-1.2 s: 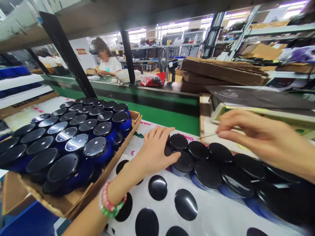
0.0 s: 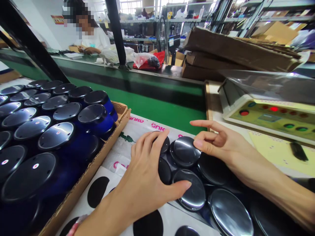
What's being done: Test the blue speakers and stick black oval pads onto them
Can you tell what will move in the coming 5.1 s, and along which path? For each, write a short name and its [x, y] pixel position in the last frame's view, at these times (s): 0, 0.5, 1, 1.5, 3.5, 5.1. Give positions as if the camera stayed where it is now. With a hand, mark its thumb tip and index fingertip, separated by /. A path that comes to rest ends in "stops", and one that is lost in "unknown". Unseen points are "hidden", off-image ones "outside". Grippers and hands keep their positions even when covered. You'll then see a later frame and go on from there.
left hand: [181, 179]/[168, 134] [180, 179]/[169, 135] [179, 178]/[170, 135] [180, 178]/[170, 135] [164, 211]/[153, 166] [162, 193]/[156, 165]
right hand: [193, 140]/[190, 124] [188, 142]/[187, 127] [188, 143]/[187, 129] [187, 145]/[184, 133] unknown

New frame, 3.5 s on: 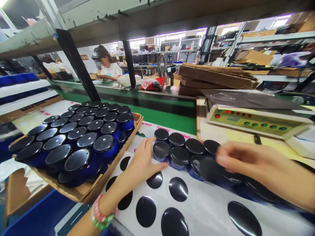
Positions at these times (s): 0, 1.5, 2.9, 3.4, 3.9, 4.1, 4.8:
black oval pad: hidden hidden hidden hidden [185, 132] [163, 128] [161, 129]
left hand: [167, 163]/[160, 142] [166, 161]/[162, 146] [163, 154]/[162, 138] [161, 191]/[168, 176] [146, 145]/[148, 131] [155, 141]/[157, 125] [162, 129]/[158, 121]

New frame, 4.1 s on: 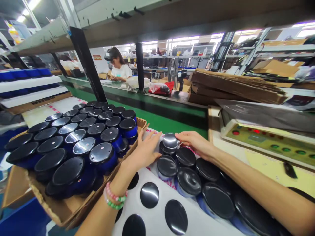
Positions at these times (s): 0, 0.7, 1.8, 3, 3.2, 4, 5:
black oval pad: hidden hidden hidden [175, 126] [174, 139] [168, 146] [167, 146]
left hand: [159, 153]/[163, 135] [170, 144]/[166, 133] [153, 135]/[161, 129] [163, 149]/[159, 125] [164, 156]/[163, 131] [168, 156]/[169, 138] [167, 155]/[168, 138]

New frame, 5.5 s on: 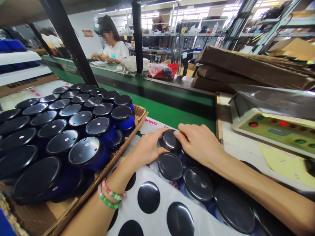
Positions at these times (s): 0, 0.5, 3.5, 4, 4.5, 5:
black oval pad: [171, 139] [162, 132] hidden hidden hidden hidden
blue speaker with black base: [169, 143] [162, 136] hidden hidden hidden hidden
blue speaker with black base: hidden hidden [221, 166] [180, 111] [194, 116] [194, 116]
blue speaker with black base: hidden hidden hidden hidden [243, 218] [225, 140]
left hand: [170, 150]/[171, 130] [164, 143]/[167, 122] [159, 107]/[162, 98] [167, 107]/[165, 98] outside/[258, 188] [233, 159]/[227, 131]
right hand: [177, 132]/[179, 139] [189, 166]/[179, 145] [249, 190]/[204, 158] [175, 114]/[172, 104] [269, 159]/[234, 138] outside/[282, 185]

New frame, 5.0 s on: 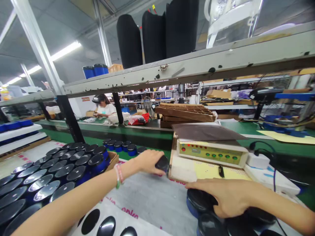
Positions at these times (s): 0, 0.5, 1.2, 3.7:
blue speaker with black base: [162, 165] [159, 156] hidden hidden
blue speaker with black base: [199, 202] [201, 201] [139, 135] hidden
left hand: [166, 176]/[164, 158] [159, 164]/[161, 148] [123, 147]/[126, 146] [124, 150]/[126, 149]
right hand: [223, 215]/[188, 186] [214, 215]/[186, 186] [140, 139]/[140, 135] [240, 209]/[241, 190]

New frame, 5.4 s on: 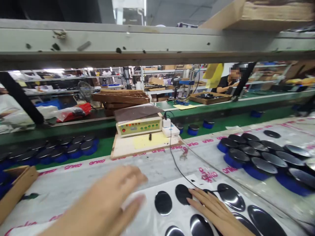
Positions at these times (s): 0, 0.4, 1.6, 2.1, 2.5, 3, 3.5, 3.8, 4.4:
blue speaker with black base: hidden hidden [160, 168] [151, 159] [156, 184] [143, 167] [143, 167] [145, 170] [146, 162]
black charging cable: [175, 164] [183, 163] [174, 139] [194, 164] [186, 155] [176, 143] [182, 144] [181, 145] [184, 145]
left hand: [134, 202]/[141, 180] [170, 215]/[174, 187] [157, 171]/[159, 148] [160, 166]/[153, 152] [167, 194]/[154, 165] [134, 154]/[149, 156] [133, 156]/[145, 153] [139, 160]/[146, 156] [149, 171]/[149, 161]
right hand: outside/[187, 205] [252, 195]/[243, 190] [164, 173]/[159, 152] [229, 168]/[226, 167] unknown

